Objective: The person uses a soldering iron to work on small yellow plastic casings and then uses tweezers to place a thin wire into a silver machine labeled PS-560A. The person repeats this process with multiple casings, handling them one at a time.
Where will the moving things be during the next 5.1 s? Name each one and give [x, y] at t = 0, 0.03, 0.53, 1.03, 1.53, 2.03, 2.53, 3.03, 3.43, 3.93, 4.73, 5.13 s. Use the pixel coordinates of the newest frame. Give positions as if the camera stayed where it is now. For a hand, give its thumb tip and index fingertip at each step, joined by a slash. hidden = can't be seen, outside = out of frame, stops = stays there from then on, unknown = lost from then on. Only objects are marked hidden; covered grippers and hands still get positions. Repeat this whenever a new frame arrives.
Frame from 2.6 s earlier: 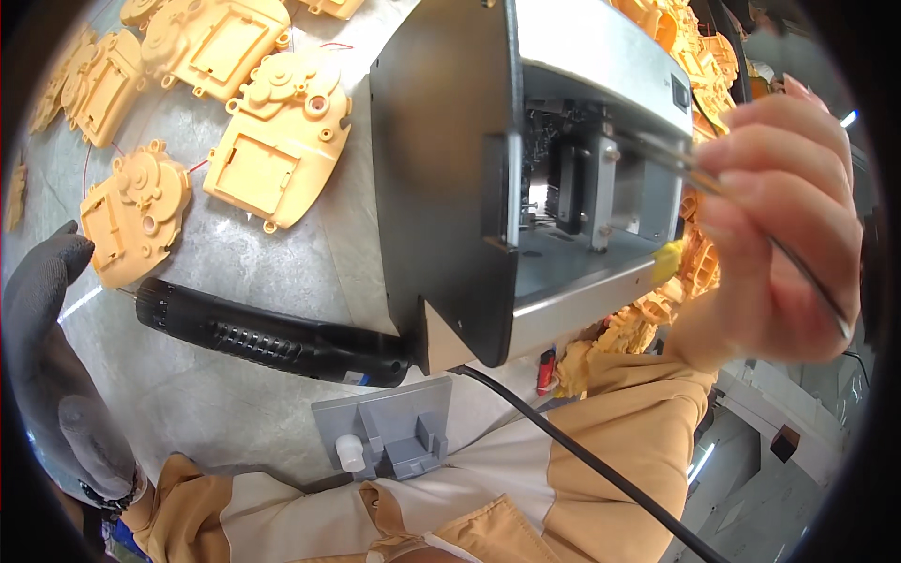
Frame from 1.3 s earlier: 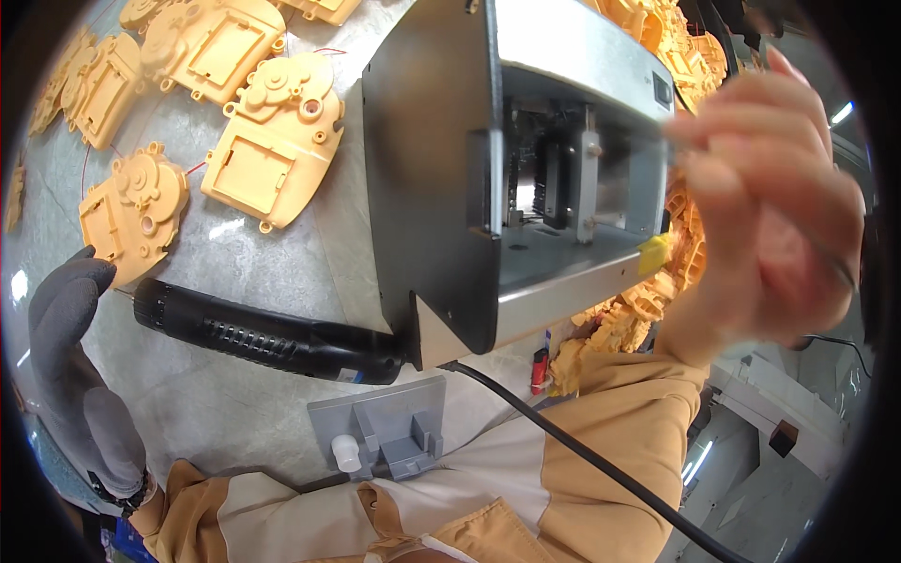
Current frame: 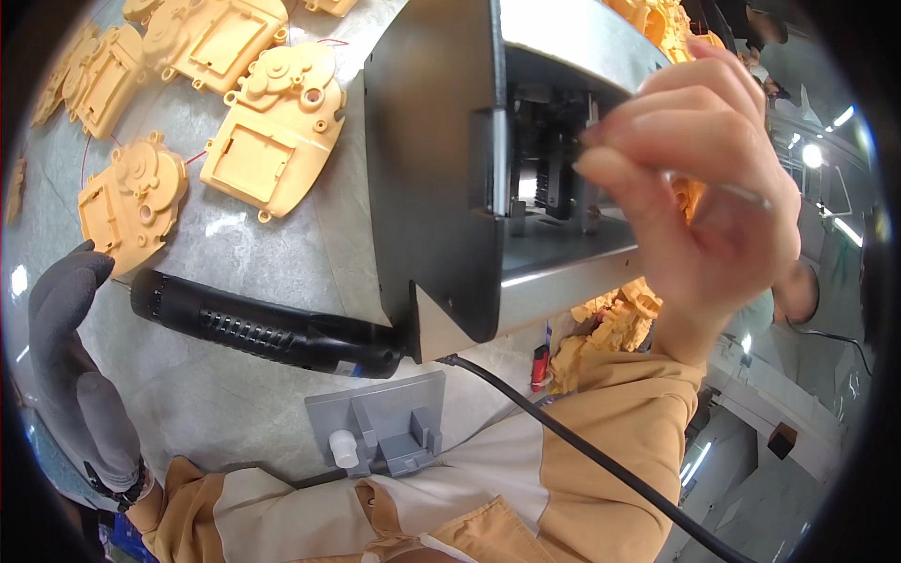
metal tweezers: [676, 172] [676, 180] [722, 217] [744, 248] [622, 210] [709, 203] [649, 179] [603, 184] [800, 282] [655, 385] [554, 349] [552, 333]
silver PS-560A screw feeder machine: [521, 172] [521, 172] [521, 172] [521, 172] [521, 172] [521, 172] [521, 172] [521, 172] [587, 137] [535, 176] [419, 81] [383, 85]
left hand: [89, 376]/[80, 277] [90, 377]/[80, 278] [109, 393]/[90, 275] [143, 366]/[128, 235] [133, 363]/[117, 240] [130, 342]/[121, 208] [119, 338]/[108, 237] [132, 338]/[118, 226] [541, 285]/[587, 178] [594, 95]/outside outside outside
right hand: [619, 150]/[662, 142] [616, 143]/[657, 134] [694, 213]/[723, 177] [814, 338]/[821, 276] [651, 228]/[653, 186] [745, 217]/[745, 181] [653, 210]/[680, 160] [623, 196]/[628, 153] [843, 367]/[843, 302] [686, 391]/[687, 360] [557, 344]/[535, 310] [540, 339]/[517, 318]

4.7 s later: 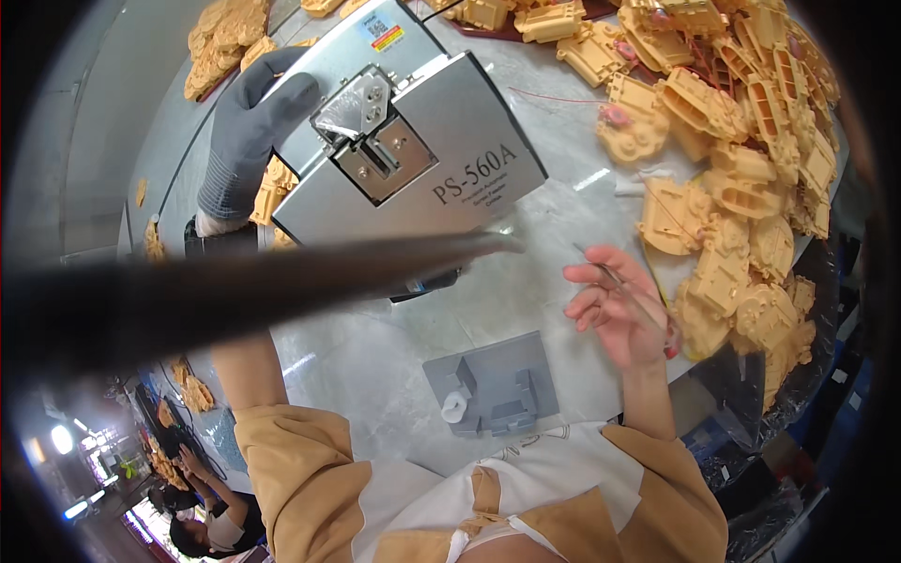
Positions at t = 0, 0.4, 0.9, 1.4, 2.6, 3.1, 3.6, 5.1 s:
metal tweezers: [624, 289] [622, 272] [618, 287] [611, 286] [584, 289] [601, 286] [581, 352] [434, 203]
silver PS-560A screw feeder machine: [401, 134] [390, 147] [390, 151] [398, 151] [390, 158] [379, 155] [381, 150] [446, 125]
left hand: [300, 81]/[309, 61] [289, 69]/[299, 54] [290, 72]/[297, 55] [299, 69]/[309, 51] [279, 81]/[288, 66] [254, 80]/[265, 67] [272, 84]/[276, 88] [341, 89]/[335, 69]
right hand: [623, 281]/[588, 252] [606, 281]/[581, 267] [583, 287]/[589, 274] [597, 286]/[591, 265] [568, 293]/[568, 278] [591, 295]/[617, 275] [565, 396]/[599, 375] [461, 235]/[464, 218]

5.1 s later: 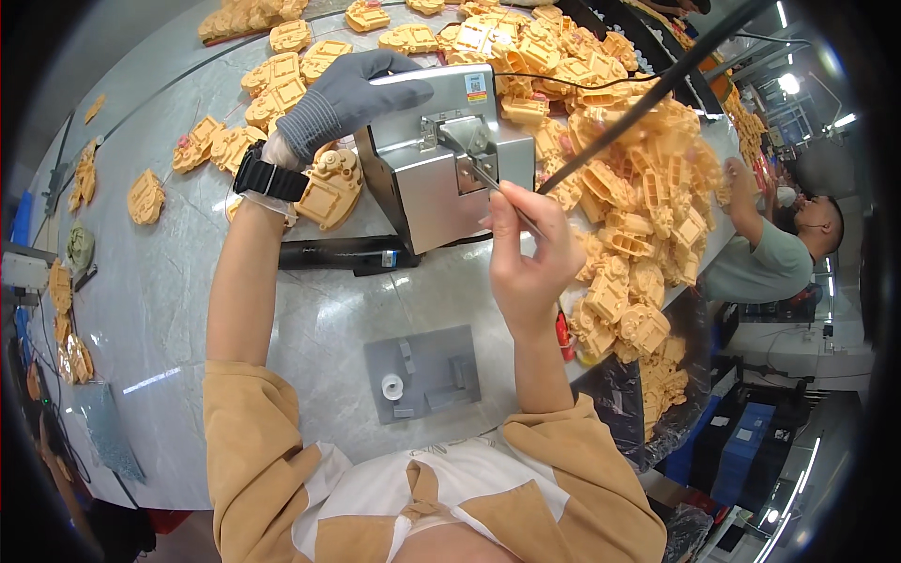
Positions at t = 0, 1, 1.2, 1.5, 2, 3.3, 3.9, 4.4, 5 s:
metal tweezers: [489, 179] [481, 167] [488, 178] [477, 175] [474, 176] [590, 244] [673, 305] [589, 267] [621, 173]
silver PS-560A screw feeder machine: [448, 155] [435, 145] [453, 156] [447, 159] [444, 167] [450, 164] [461, 151] [453, 179] [461, 205]
left hand: [421, 96]/[407, 80] [416, 88]/[403, 78] [435, 97]/[421, 82] [426, 87]/[413, 77] [425, 92]/[411, 80] [417, 90]/[404, 76] [468, 147]/[465, 106] [434, 241]/[456, 203] [375, 346]/[345, 311]
right hand: [495, 202]/[505, 191] [498, 178]/[495, 169] [508, 188]/[503, 181] [486, 170]/[485, 164] [483, 170]/[483, 159] [595, 281]/[628, 283] [730, 316]/[721, 299] [649, 230]/[636, 205] [662, 153]/[683, 151]

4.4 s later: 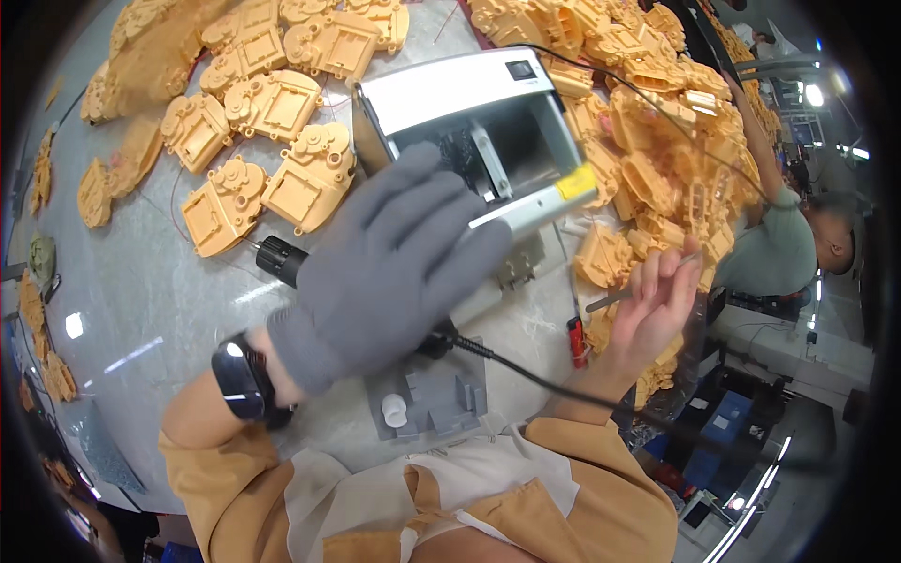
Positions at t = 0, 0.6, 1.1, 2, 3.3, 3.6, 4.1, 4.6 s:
metal tweezers: [626, 293] [662, 191] [562, 150] [451, 155] [412, 145] [465, 126] [371, 108] [462, 103]
silver PS-560A screw feeder machine: [479, 166] [477, 185] stops
left hand: [457, 266]/[498, 229] [381, 396]/[341, 357] [383, 406]/[344, 362] [365, 409]/[330, 370] [375, 406]/[342, 366] [376, 407]/[340, 365] [381, 410]/[345, 361] [358, 402]/[332, 361]
right hand: [700, 267]/[691, 234] [765, 225]/[786, 232] [708, 177]/[689, 148] [506, 156]/[505, 142] [481, 159]/[474, 138] [604, 151]/[597, 97] [602, 77]/[577, 70] [593, 80]/[573, 80]

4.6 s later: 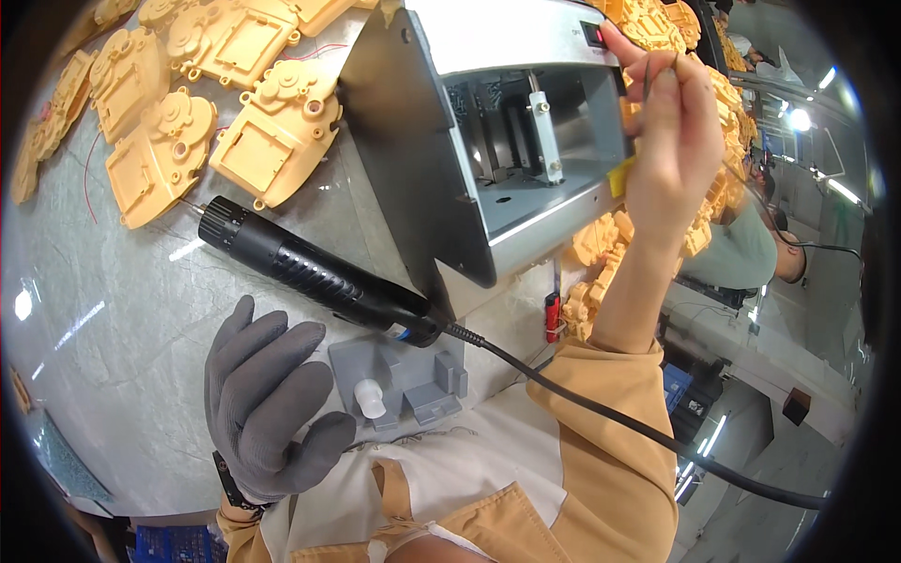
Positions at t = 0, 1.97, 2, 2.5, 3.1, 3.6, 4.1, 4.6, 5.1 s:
metal tweezers: [648, 77] [576, 301] [572, 301] [498, 298] stops
silver PS-560A screw feeder machine: [486, 134] [486, 134] [486, 134] [483, 137] [490, 159] stops
black corded electric screwdriver: [317, 274] [317, 274] [317, 274] [317, 274] [312, 267] [499, 330] [652, 370] [603, 274] [605, 283]
yellow plastic casing with red wire: [159, 155] [159, 155] [159, 155] [159, 155] [159, 155] [159, 155] [222, 344] [300, 299] [384, 418]
left hand: [348, 416]/[316, 376] [360, 416]/[344, 387] [366, 413]/[349, 384] [482, 240]/[459, 110] [375, 350]/[356, 282] [382, 378]/[395, 381] [264, 366]/[184, 338] [291, 372]/[291, 321] [394, 443]/[376, 410]
right hand: [664, 72]/[639, 62] [615, 267]/[622, 236] [606, 267]/[602, 237] [547, 274]/[554, 241] [448, 323]/[446, 295] [581, 495]/[664, 397] [634, 413]/[671, 329] [548, 321]/[618, 269] [559, 310]/[603, 281]

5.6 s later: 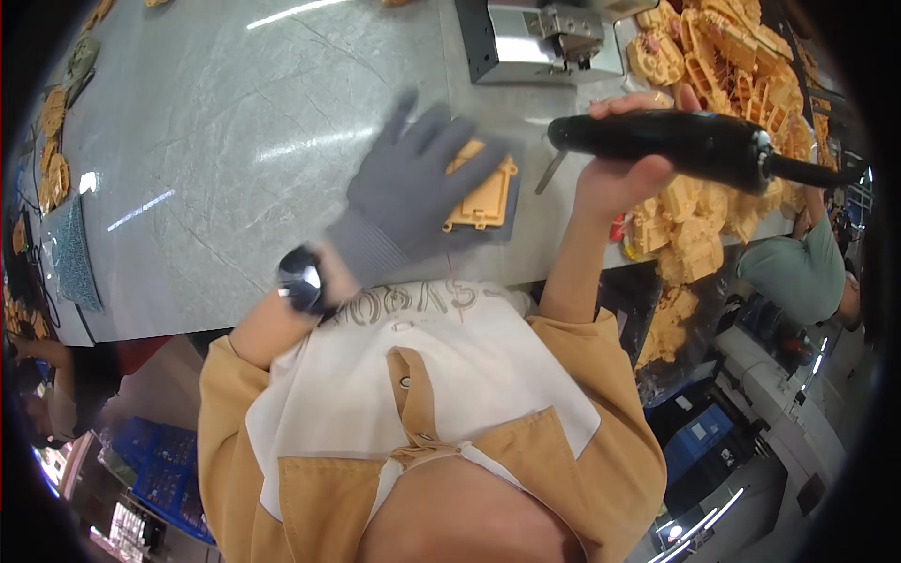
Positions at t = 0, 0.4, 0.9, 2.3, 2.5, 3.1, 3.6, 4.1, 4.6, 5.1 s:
black corded electric screwdriver: [664, 144] [665, 156] [480, 124] [763, 118] [729, 56] [675, 235] [655, 226] [749, 96] [671, 236] [619, 203]
yellow plastic casing with red wire: [465, 186] [462, 169] [462, 169] [454, 148] [454, 150] [459, 144] stops
left hand: [480, 235]/[505, 154] [493, 187]/[505, 101] outside [471, 191]/[452, 100] [458, 199]/[438, 103] [450, 194]/[443, 100] stops
right hand: [664, 160]/[685, 93] [608, 130]/[659, 87] [366, 238]/[370, 171] [756, 65]/[799, 61] outside [652, 217]/[755, 130] [681, 228]/[780, 150] [781, 86]/[787, 46] [687, 245]/[782, 160] [584, 192]/[637, 91]

